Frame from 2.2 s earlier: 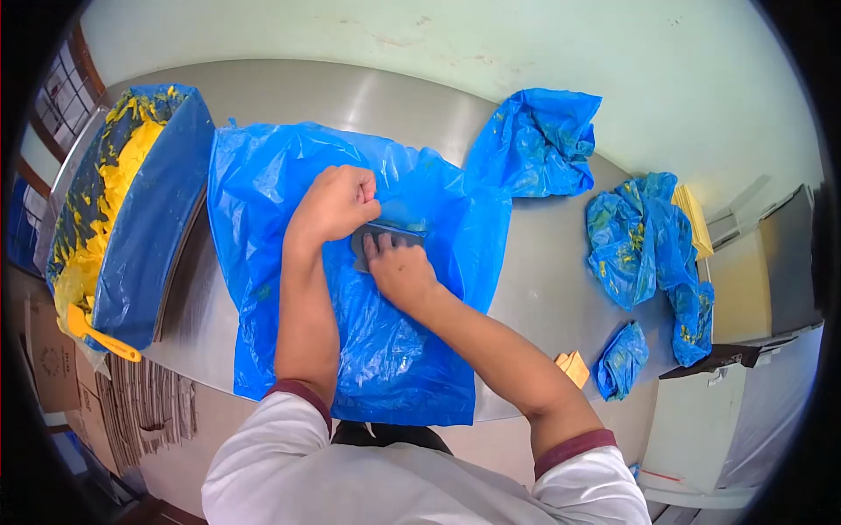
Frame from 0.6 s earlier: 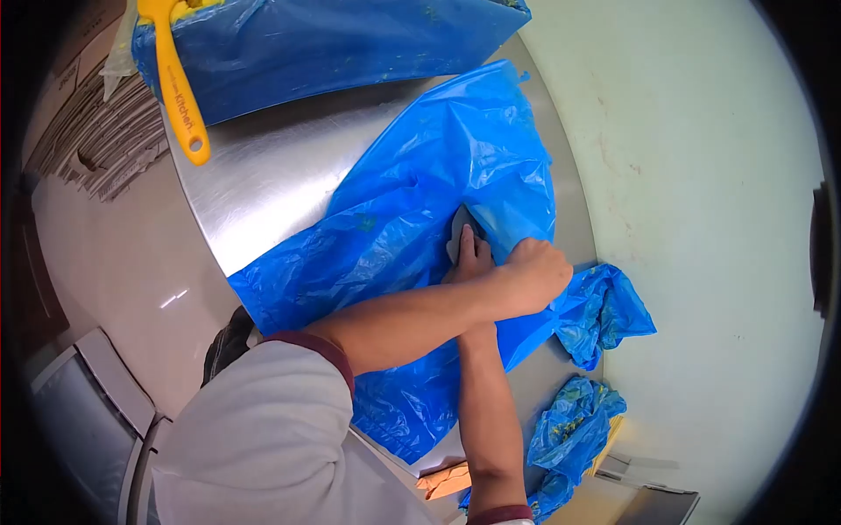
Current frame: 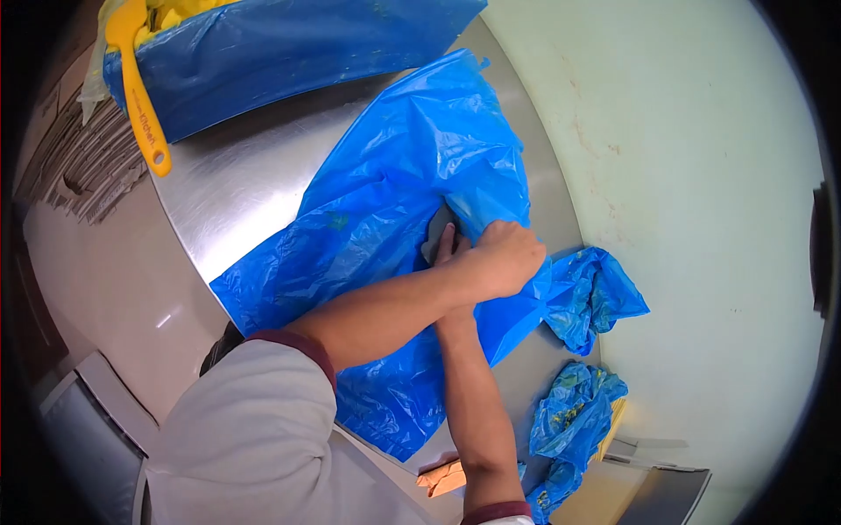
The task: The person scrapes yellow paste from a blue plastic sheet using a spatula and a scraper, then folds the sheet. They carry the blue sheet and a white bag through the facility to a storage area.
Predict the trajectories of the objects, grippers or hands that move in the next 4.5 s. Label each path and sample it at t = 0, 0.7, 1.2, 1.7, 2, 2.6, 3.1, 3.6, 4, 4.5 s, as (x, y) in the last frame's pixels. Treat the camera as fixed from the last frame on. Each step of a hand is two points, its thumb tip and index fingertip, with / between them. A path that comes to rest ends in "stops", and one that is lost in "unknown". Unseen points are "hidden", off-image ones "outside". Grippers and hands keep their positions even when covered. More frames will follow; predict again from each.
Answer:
large blue plastic sheet: (392, 243) (444, 313) (438, 332) (421, 269) (420, 264) (440, 275) (448, 256) stops
flat grey scraper: (440, 234) (463, 292) (423, 279) stops
yellow spatula: (135, 85) (135, 85) (135, 85) (135, 85) (135, 85) (135, 85) (135, 85) (153, 54) (317, 154) (526, 388)
left hand: (508, 273)/(512, 268) (506, 276)/(504, 266) (455, 294)/(448, 288) (435, 252)/(433, 243) (429, 246)/(429, 241) (433, 249)/(434, 245) (361, 272)/(347, 260) (108, 290)/(122, 318) (124, 266)/(130, 295) (405, 242)/(399, 237)
right hand: (429, 253)/(456, 223) (464, 320)/(491, 290) (443, 388)/(463, 373) (464, 438)/(468, 431) (535, 346)/(543, 346) (512, 344)/(507, 343) (568, 393)/(575, 386) (108, 119)/(153, 124) (285, 350)/(223, 316) (527, 417)/(523, 412)

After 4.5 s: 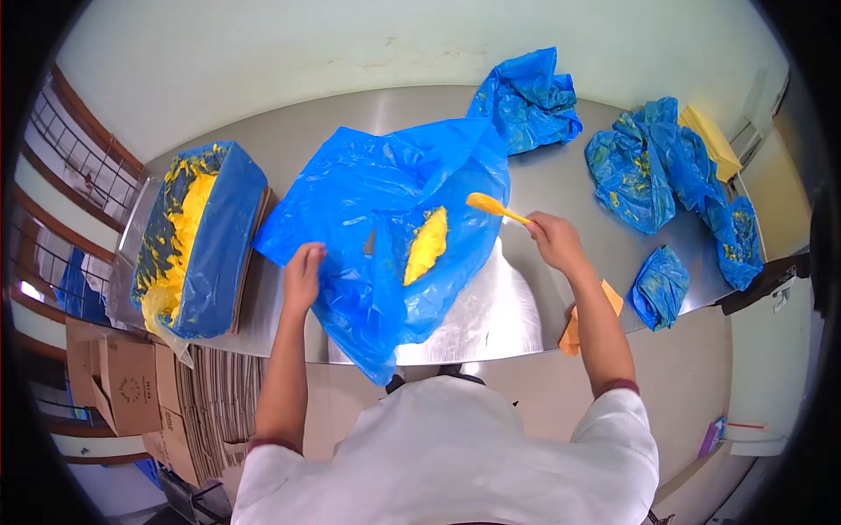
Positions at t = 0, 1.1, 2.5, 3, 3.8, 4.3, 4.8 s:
yellow spatula: (503, 211) (481, 193) (457, 219) (448, 235) (474, 232) (439, 128) (172, 120)
left hand: (315, 248)/(321, 248) (388, 190)/(390, 179) (366, 170)/(370, 167) (356, 208)/(384, 218) (361, 210)/(383, 218) (294, 262)/(306, 250) (270, 329)/(269, 324)
right hand: (531, 225)/(529, 225) (483, 193)/(479, 192) (482, 219)/(479, 215) (470, 232)/(469, 228) (495, 235)/(500, 246) (477, 125)/(488, 145) (179, 109)/(191, 119)

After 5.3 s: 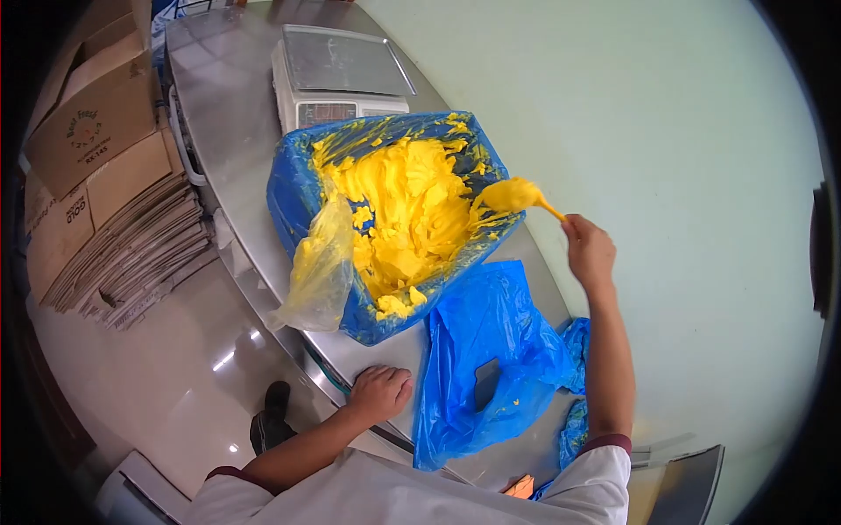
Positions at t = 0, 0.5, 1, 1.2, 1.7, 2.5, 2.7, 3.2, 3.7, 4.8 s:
large blue plastic sheet: (489, 352) (489, 352) (489, 352) (489, 352) (489, 352) (489, 352) (489, 352) (486, 368) (495, 373) (494, 373)
flat grey scraper: (486, 382) (486, 382) (486, 382) (486, 382) (486, 382) (497, 378) (510, 378) (490, 378) (495, 376) (519, 334)
yellow spatula: (543, 205) (520, 238) (568, 315) (581, 351) (538, 421) (528, 422) (522, 423) (516, 421) (515, 420) (527, 403)
left hand: (408, 384)/(406, 379) (413, 384)/(409, 383) (415, 383)/(412, 381) (416, 382)/(413, 381) (503, 378)/(497, 371) (507, 369)/(497, 371) (505, 387)/(495, 389) (491, 372)/(489, 376) (485, 364)/(495, 347) (495, 367)/(491, 369)
right hand: (568, 224)/(569, 221) (532, 275)/(531, 251) (569, 344)/(566, 328) (581, 379)/(574, 368) (537, 438)/(539, 428) (523, 441)/(519, 435) (518, 438)/(513, 434) (511, 438)/(506, 437) (510, 438)/(506, 436) (531, 421)/(530, 413)

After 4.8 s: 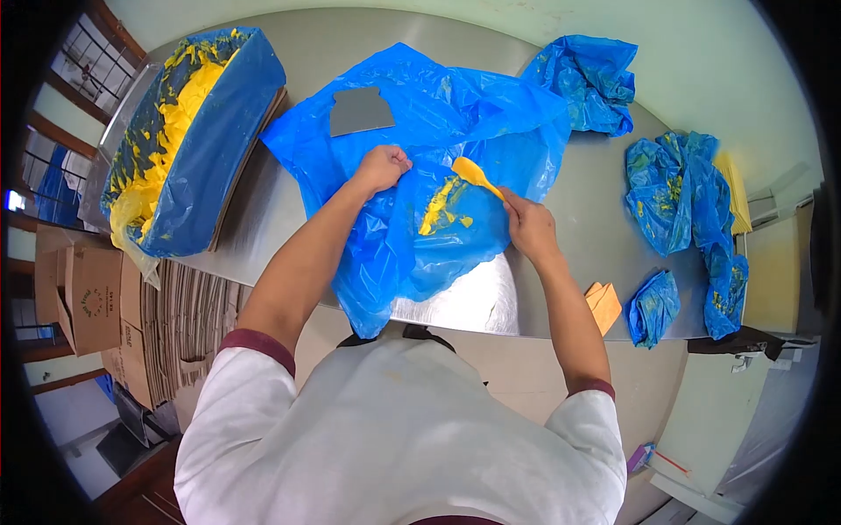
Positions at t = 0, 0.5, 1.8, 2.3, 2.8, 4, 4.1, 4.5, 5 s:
large blue plastic sheet: (420, 171) (414, 175) (417, 173) (415, 181) (413, 178) (411, 187) (410, 182) (414, 185) (403, 193)
yellow spatula: (485, 182) (458, 214) (481, 223) (488, 231) (473, 227) (439, 248) (446, 247) (465, 240) (405, 283)
left hand: (411, 164)/(407, 168) (410, 168)/(405, 169) (424, 150)/(420, 162) (411, 172)/(408, 172) (406, 180)/(398, 181) (398, 188)/(391, 182) (397, 187)/(391, 182) (381, 200)/(372, 178) (367, 261)/(365, 245)
right hand: (509, 205)/(504, 193) (489, 234)/(480, 219) (504, 252)/(500, 234) (506, 259)/(500, 245) (496, 251)/(491, 238) (470, 253)/(459, 252) (477, 255)/(466, 258) (490, 266)/(474, 272) (426, 315)/(430, 318)

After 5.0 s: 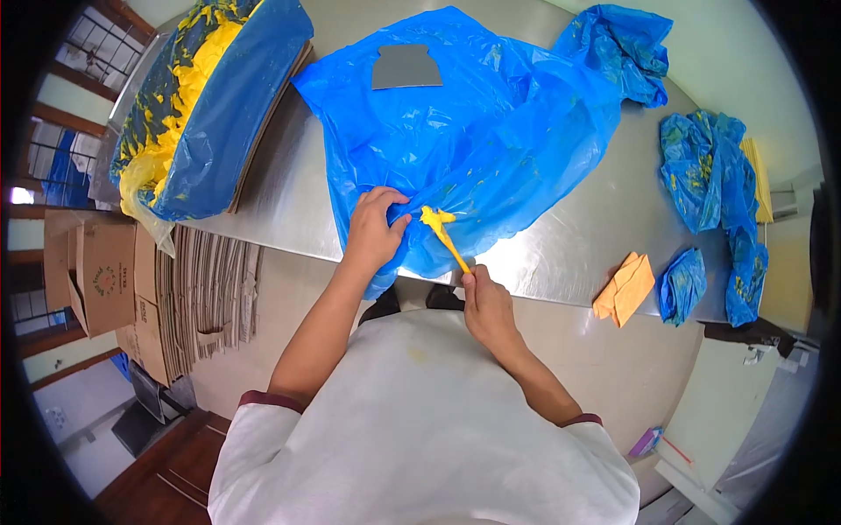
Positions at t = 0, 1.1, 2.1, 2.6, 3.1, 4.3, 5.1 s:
large blue plastic sheet: (447, 144) (446, 145) (427, 134) (386, 150) stops
yellow spatula: (447, 241) (555, 217) (498, 199) (156, 184) (173, 193) (191, 176) (144, 231)
left hand: (406, 218)/(404, 200) (406, 214)/(404, 201) (409, 215)/(404, 199) (298, 256)/(286, 237) (266, 277)/(263, 268) (267, 282)/(264, 274) (259, 295)/(257, 286)
right hand: (469, 276)/(471, 280) (562, 253)/(569, 248) (508, 237)/(512, 231) (191, 213)/(159, 189) (192, 229)/(189, 201) (218, 215)/(207, 191) (153, 270)/(153, 251)

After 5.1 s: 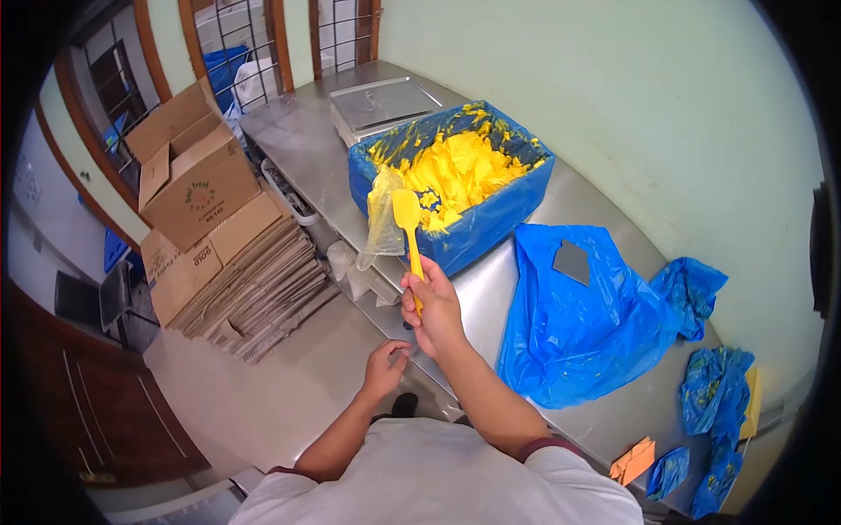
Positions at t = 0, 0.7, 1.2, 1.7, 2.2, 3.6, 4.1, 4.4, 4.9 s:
large blue plastic sheet: (578, 318) (578, 318) (578, 318) (578, 318) (612, 353) (615, 453) outside outside outside
yellow spatula: (411, 239) (421, 233) (438, 232) (444, 240) stops
left hand: (407, 354)/(408, 346) (408, 352)/(411, 347) (410, 349)/(412, 343) (450, 348)/(455, 330) (545, 404)/(555, 391) (573, 401)/(566, 406) (561, 512)/(568, 490) (572, 518)/(583, 510) outside
right hand: (410, 276)/(409, 260) (427, 274)/(417, 264) (467, 266)/(449, 267) (504, 317)/(506, 300) (515, 442)/(519, 432) (589, 486)/(605, 470) outside outside (375, 514)/(404, 497)

